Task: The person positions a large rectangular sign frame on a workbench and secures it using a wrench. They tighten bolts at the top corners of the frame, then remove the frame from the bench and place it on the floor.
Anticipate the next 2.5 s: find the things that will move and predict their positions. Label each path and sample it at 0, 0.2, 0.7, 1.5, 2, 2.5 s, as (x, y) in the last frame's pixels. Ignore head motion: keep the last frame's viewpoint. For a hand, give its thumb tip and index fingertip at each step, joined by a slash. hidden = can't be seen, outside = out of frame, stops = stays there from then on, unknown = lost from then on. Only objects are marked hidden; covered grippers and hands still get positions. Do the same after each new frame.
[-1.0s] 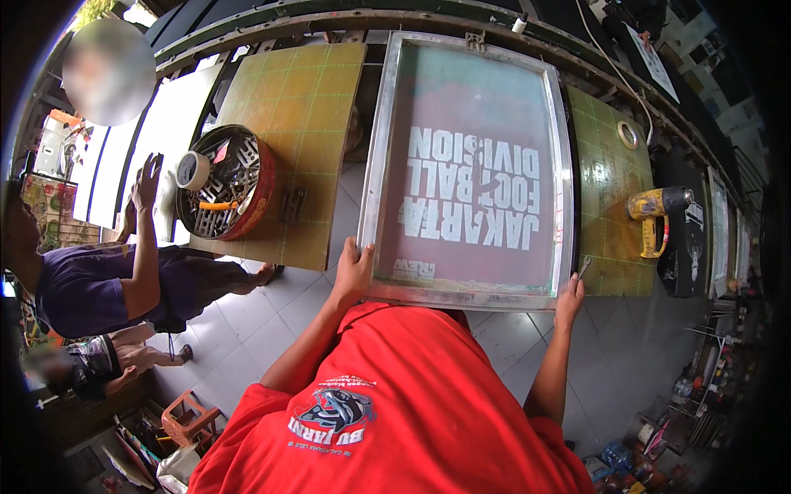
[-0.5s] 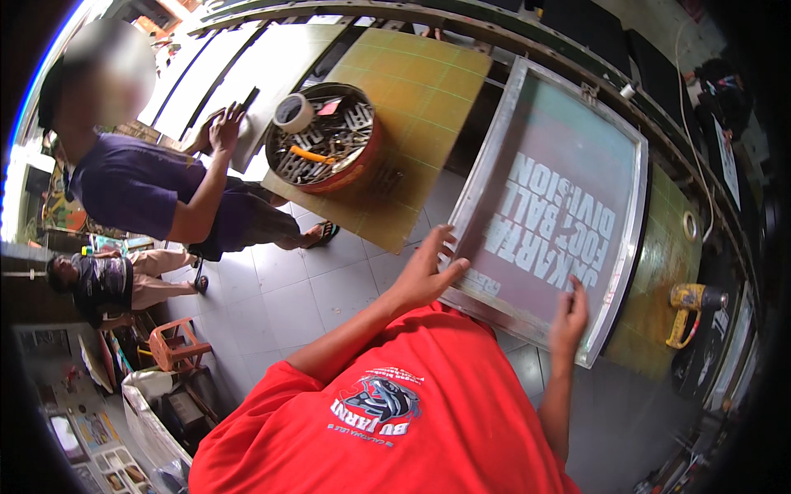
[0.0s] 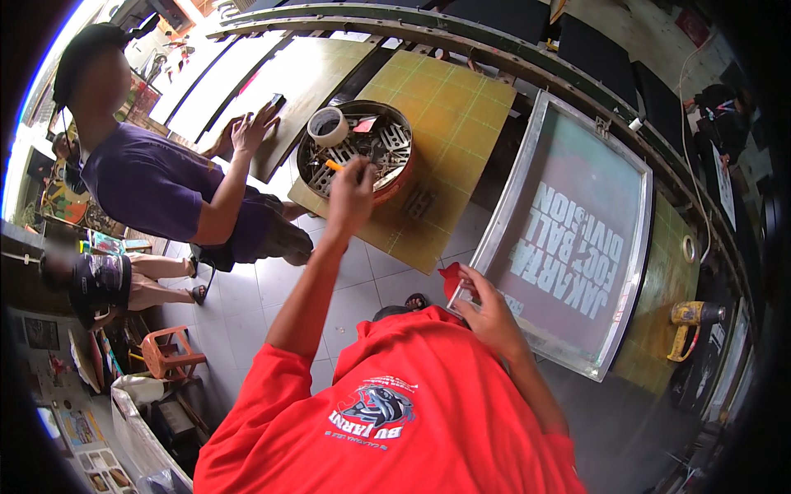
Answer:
left hand: (371, 172)/(370, 173) (368, 150)/(356, 130) (448, 280)/(446, 272) (444, 233)/(427, 222) (438, 246)/(427, 238) (456, 269)/(440, 269)
right hand: (455, 303)/(461, 271) (487, 333)/(496, 311) (573, 373)/(573, 371) (579, 355)/(582, 350) (577, 358)/(574, 359) (588, 380)/(588, 375)

